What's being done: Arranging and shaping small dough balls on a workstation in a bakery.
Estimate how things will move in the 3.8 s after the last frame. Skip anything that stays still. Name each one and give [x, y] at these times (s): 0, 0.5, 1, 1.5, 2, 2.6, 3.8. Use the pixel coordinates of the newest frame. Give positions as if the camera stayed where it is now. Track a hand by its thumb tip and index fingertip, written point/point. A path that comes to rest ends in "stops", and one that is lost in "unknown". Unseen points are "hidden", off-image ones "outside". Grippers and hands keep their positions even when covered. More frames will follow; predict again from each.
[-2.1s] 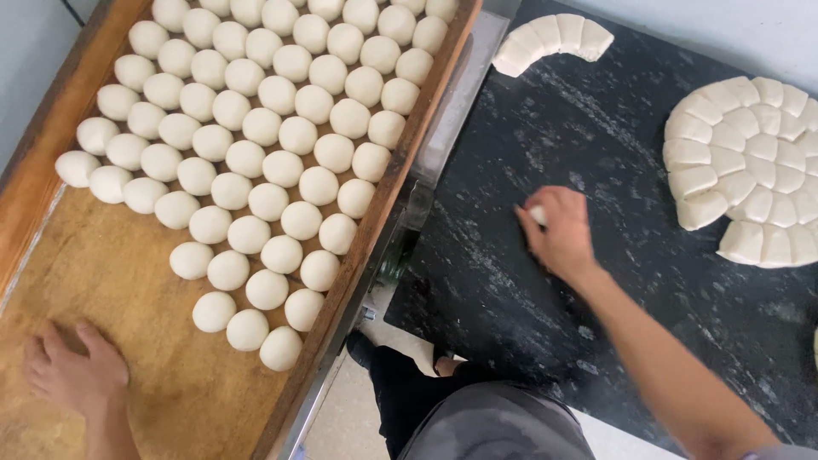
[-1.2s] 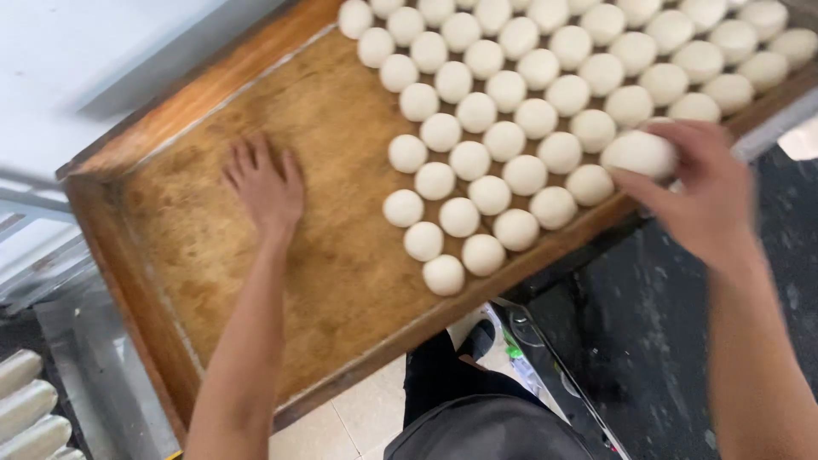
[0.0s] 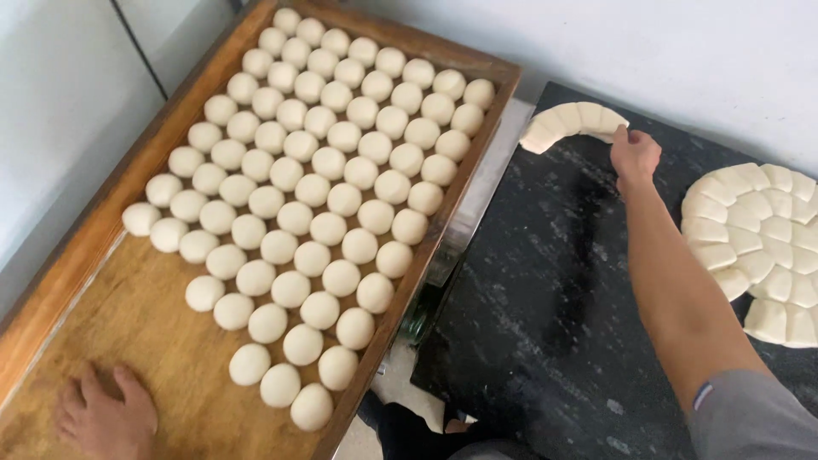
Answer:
small dough piece: [613, 126] [634, 156] [599, 274] [588, 297] [570, 303] [586, 275] [553, 236]
left hand: [124, 380]/[92, 374] [120, 382]/[92, 376] [125, 372]/[93, 365] [120, 370]/[87, 364] [119, 363]/[90, 358] [121, 359]/[92, 358] [118, 343]/[82, 339]
right hand: [620, 126]/[628, 133] [621, 154]/[637, 154] [580, 270]/[593, 265] [569, 296]/[582, 286] [551, 300]/[565, 296] [568, 271]/[584, 268] [538, 252]/[545, 225]

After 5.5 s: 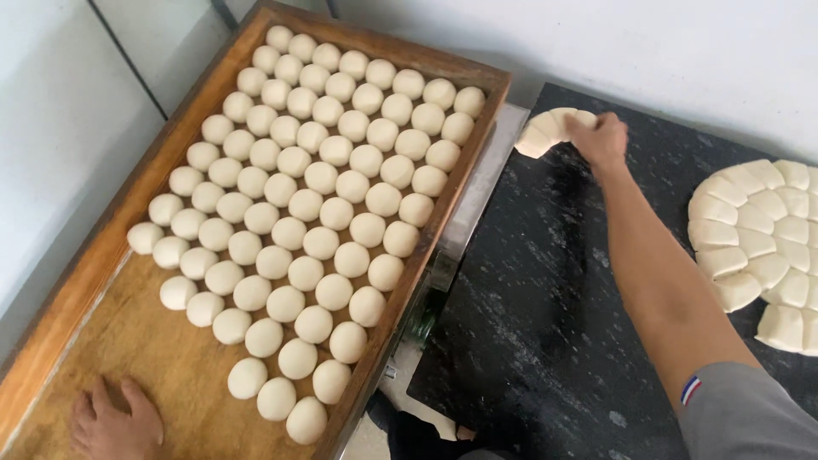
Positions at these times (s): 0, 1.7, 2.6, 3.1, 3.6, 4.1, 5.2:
small dough piece: [582, 123] [542, 300] [557, 232] [558, 234] [583, 234] [520, 203] [166, 262]
right hand: [570, 120]/[594, 126] [523, 292]/[543, 292] [534, 230]/[556, 231] [536, 231]/[556, 233] [565, 228]/[580, 226] [474, 246]/[483, 212] [468, 115]/[475, 105]

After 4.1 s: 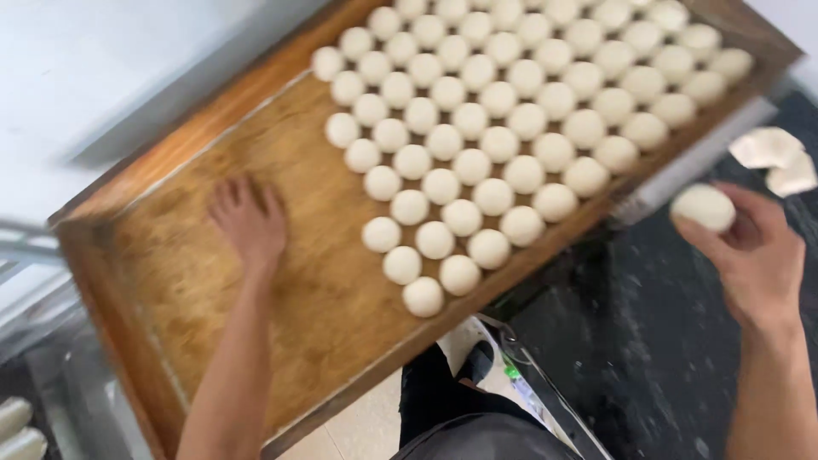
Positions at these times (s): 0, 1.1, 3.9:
small dough piece: [703, 210] [324, 114] [324, 114]
small dough piece: [792, 175] [792, 175] [720, 378]
left hand: [269, 190]/[242, 176] [262, 200]/[240, 189] [297, 233]/[282, 220]
right hand: [678, 228]/[703, 197] [753, 83]/[762, 76] [720, 367]/[740, 375]

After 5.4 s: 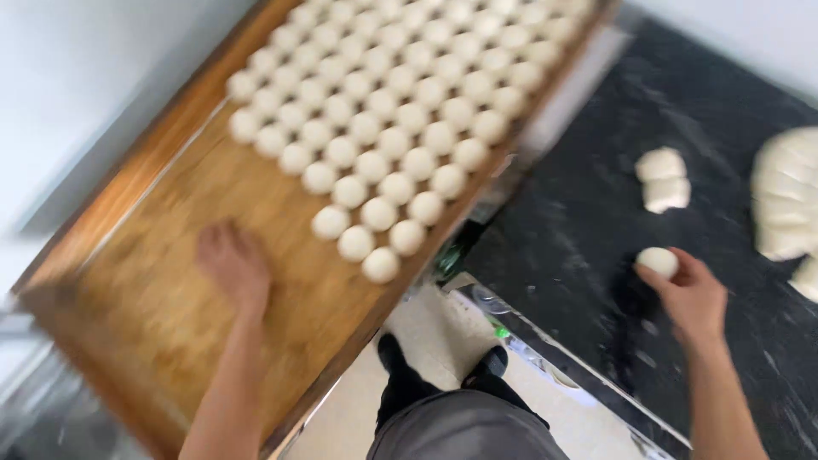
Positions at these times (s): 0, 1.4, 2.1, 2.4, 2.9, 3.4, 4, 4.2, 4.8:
small dough piece: [657, 263] [306, 192] stops
small dough piece: [666, 193] [662, 191] [629, 253] [685, 283] [652, 287] [646, 287] [659, 289] [714, 243] [686, 253]
right hand: [634, 267]/[660, 249] [659, 186]/[686, 196] [621, 251]/[623, 200] [666, 280]/[672, 263] [642, 270]/[656, 273] [628, 272]/[644, 276] [640, 274]/[658, 275] [682, 229]/[698, 238] [674, 239]/[686, 249]

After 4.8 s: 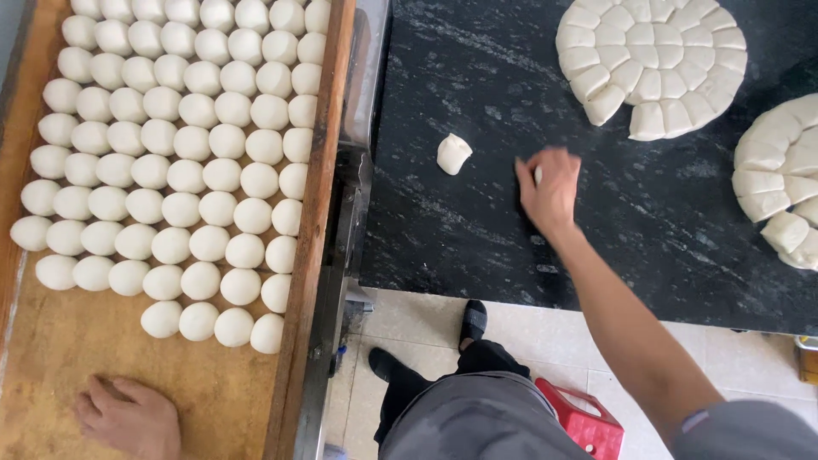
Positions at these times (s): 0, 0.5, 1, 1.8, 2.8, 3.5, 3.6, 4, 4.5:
small dough piece: [538, 175] [570, 181] [322, 199] hidden [133, 311] stops
small dough piece: [452, 155] [452, 155] [452, 155] [452, 155] [466, 163] [447, 206] [463, 228] [441, 207] [444, 200]
left hand: [126, 392]/[103, 386] [126, 388]/[106, 386] [122, 375]/[90, 375] [126, 373]/[95, 376] unknown
right hand: [527, 163]/[540, 168] [546, 178]/[568, 164] [306, 237]/[294, 196] [249, 180]/[234, 154] [439, 164]/[464, 157] [429, 205]/[442, 198] [451, 224]/[457, 214] [423, 203]/[438, 200] [428, 195]/[443, 188]

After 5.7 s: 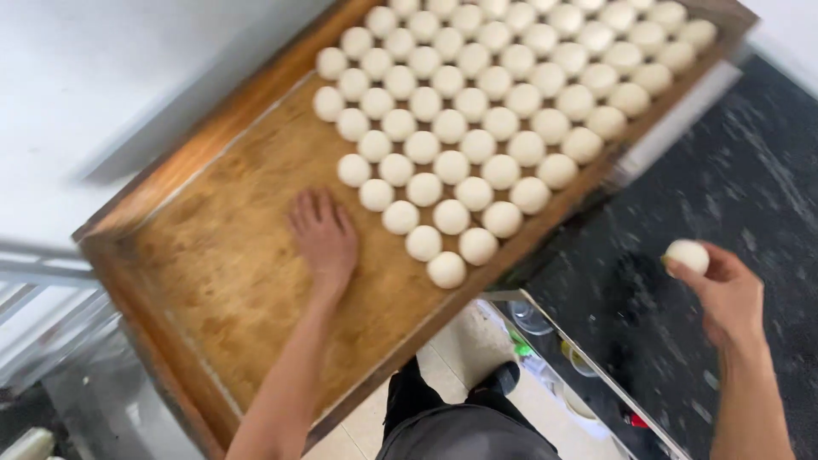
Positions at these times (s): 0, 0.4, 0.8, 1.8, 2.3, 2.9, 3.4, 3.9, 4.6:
small dough piece: [686, 258] [369, 96] [334, 85] stops
small dough piece: hidden hidden hidden outside [800, 352] [661, 323] [653, 307] [662, 293] [715, 314]
right hand: [668, 262]/[691, 241] [416, 112]/[426, 73] [333, 95]/[329, 62] outside [747, 333]/[776, 320] [646, 307]/[656, 307] [637, 294]/[656, 300] [652, 282]/[666, 289] [707, 295]/[723, 301]

